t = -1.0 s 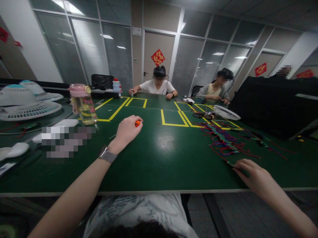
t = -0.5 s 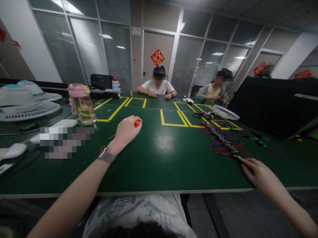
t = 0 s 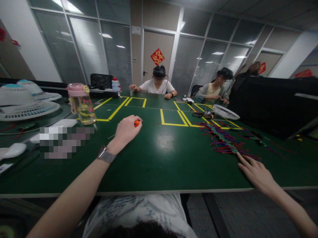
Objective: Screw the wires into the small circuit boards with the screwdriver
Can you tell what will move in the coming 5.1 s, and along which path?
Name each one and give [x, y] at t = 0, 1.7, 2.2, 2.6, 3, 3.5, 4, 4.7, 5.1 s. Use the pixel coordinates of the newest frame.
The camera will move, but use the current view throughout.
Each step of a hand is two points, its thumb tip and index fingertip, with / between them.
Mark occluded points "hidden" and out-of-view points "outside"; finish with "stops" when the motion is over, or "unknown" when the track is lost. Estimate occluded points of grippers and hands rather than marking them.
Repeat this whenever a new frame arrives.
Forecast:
orange and black screwdriver: [136, 124] [137, 125] [137, 126] [138, 126] [138, 126] [139, 126] [141, 119] [150, 131] [151, 132]
small circuit board with wires: hidden hidden hidden [193, 120] [187, 119] [179, 120] [154, 150] [156, 151] [156, 152]
left hand: [141, 122]/[142, 122] [141, 124]/[143, 124] [141, 124]/[143, 125] [141, 124]/[143, 125] [142, 124]/[143, 125] [142, 125]/[144, 125] [145, 119]/[146, 116] [154, 126]/[152, 123] [155, 127]/[154, 124]
right hand: [240, 165]/[237, 154] [206, 125]/[203, 124] [203, 123]/[201, 123] [196, 122]/[191, 120] [186, 119]/[187, 122] [179, 122]/[178, 121] [161, 151]/[157, 151] [159, 154]/[157, 152] [159, 154]/[157, 152]

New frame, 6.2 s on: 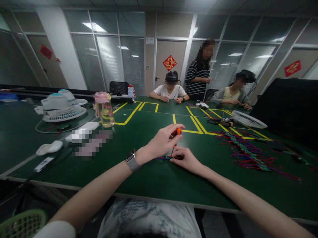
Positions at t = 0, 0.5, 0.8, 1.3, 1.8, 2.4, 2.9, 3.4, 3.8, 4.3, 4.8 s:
orange and black screwdriver: [176, 138] [168, 134] [170, 135] [171, 136] [176, 139] [175, 138] [178, 139] [176, 137] [172, 137] [174, 138] [172, 137]
left hand: [181, 136]/[187, 128] [173, 130]/[172, 120] [174, 134]/[173, 123] [175, 135]/[175, 125] [180, 137]/[186, 130] [181, 135]/[185, 130] [183, 128]/[188, 129] [180, 131]/[186, 130] [176, 128]/[183, 126] [179, 132]/[184, 124] [174, 128]/[179, 120]

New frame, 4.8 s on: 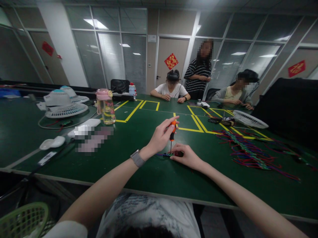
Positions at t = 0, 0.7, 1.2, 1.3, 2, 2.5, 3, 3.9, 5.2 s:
left hand: [175, 126]/[180, 117] [176, 126]/[181, 122] [178, 127]/[179, 123] [179, 128]/[179, 125] [176, 126]/[179, 123] [174, 124]/[178, 119] [175, 126]/[177, 121] [170, 122]/[175, 116] [173, 125]/[175, 124]
right hand: [170, 158]/[169, 155] [171, 157]/[170, 157] [170, 157]/[170, 157] [170, 157]/[170, 157] [170, 159]/[167, 154] [169, 157]/[166, 150] stops

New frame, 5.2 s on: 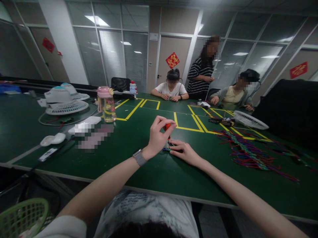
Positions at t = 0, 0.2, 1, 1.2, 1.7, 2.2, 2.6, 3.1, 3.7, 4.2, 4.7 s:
left hand: [174, 124]/[176, 123] [168, 122]/[175, 117] [176, 126]/[177, 121] [171, 123]/[177, 116] [172, 123]/[178, 117] [171, 123]/[176, 116] [171, 123]/[176, 118] [170, 123]/[175, 116] stops

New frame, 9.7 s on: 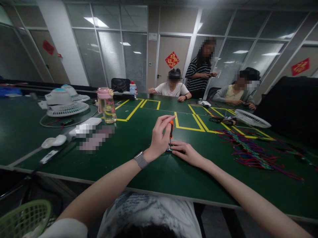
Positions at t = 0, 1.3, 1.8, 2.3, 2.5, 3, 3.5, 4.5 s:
left hand: [170, 124]/[177, 118] [172, 124]/[177, 117] [178, 128]/[180, 120] [177, 126]/[179, 120] [174, 125]/[180, 116] [175, 126]/[178, 117] [177, 127]/[177, 120] [173, 125]/[178, 118]

